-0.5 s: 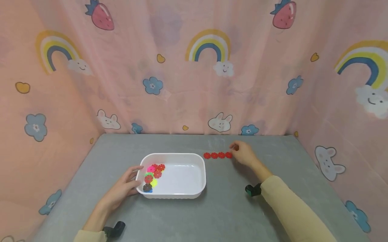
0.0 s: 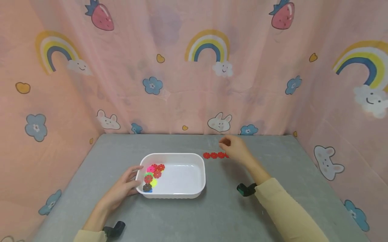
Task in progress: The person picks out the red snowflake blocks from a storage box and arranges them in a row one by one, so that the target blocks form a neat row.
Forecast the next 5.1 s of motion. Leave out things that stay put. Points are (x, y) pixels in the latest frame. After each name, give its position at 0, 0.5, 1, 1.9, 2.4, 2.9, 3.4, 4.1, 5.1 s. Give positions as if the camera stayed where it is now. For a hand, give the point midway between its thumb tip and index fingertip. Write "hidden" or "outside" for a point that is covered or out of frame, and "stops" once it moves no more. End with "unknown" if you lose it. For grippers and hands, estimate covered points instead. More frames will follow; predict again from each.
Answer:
red snowflake block: (157, 174) (157, 174) (157, 174) (157, 174) (158, 174) (158, 178) (163, 177) (175, 174) (204, 160)
right hand: (224, 143) (204, 144) (186, 151) (165, 169) (163, 174) (164, 178) (168, 178) (181, 173) (209, 160)

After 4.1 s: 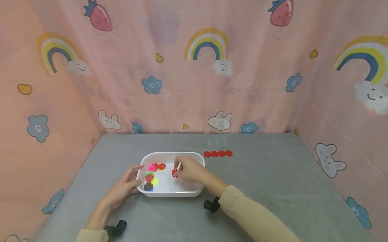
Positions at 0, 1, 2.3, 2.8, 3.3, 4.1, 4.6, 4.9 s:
red snowflake block: (175, 173) (203, 159) (237, 154) stops
right hand: (181, 172) (209, 159) (243, 152) (243, 149) (233, 146) (206, 148) (185, 154) (175, 160)

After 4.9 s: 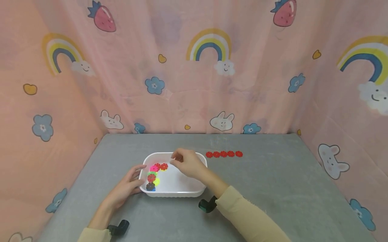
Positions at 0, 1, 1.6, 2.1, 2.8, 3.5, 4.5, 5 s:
red snowflake block: (152, 178) (152, 178) (151, 178) (153, 181) (160, 175) (173, 169) (213, 158) (233, 153)
right hand: (177, 160) (158, 175) (158, 178) (160, 181) (165, 176) (179, 168) (218, 158) (238, 153)

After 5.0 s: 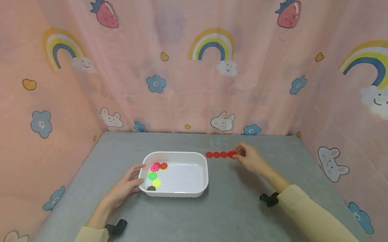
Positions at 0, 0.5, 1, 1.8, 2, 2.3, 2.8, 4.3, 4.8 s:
red snowflake block: (233, 154) (244, 152) (247, 155) stops
right hand: (239, 154) (250, 150) (252, 153) (243, 142) (237, 140) (224, 140) (200, 145) (169, 167) (170, 171)

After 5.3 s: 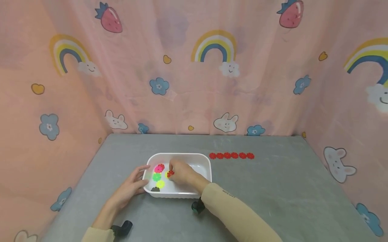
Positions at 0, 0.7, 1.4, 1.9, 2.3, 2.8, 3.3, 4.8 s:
red snowflake block: (170, 173) (178, 168) (190, 164) (207, 159) (227, 156) (244, 150) (253, 150) (258, 156)
right hand: (176, 175) (183, 170) (196, 164) (213, 159) (232, 155) (250, 149) (259, 149) (259, 147)

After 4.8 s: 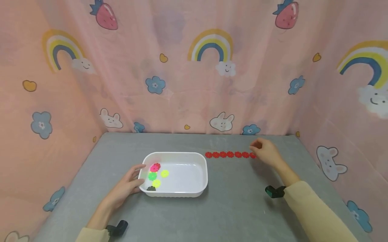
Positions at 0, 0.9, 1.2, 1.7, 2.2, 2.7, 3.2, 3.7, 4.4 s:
red snowflake block: (157, 165) (157, 165) (157, 165) (157, 165) (157, 165) (157, 165) (157, 166) (159, 170) (162, 174)
right hand: (255, 146) (219, 146) (206, 147) (187, 152) (170, 157) (163, 162) (163, 167) (165, 171) (170, 172)

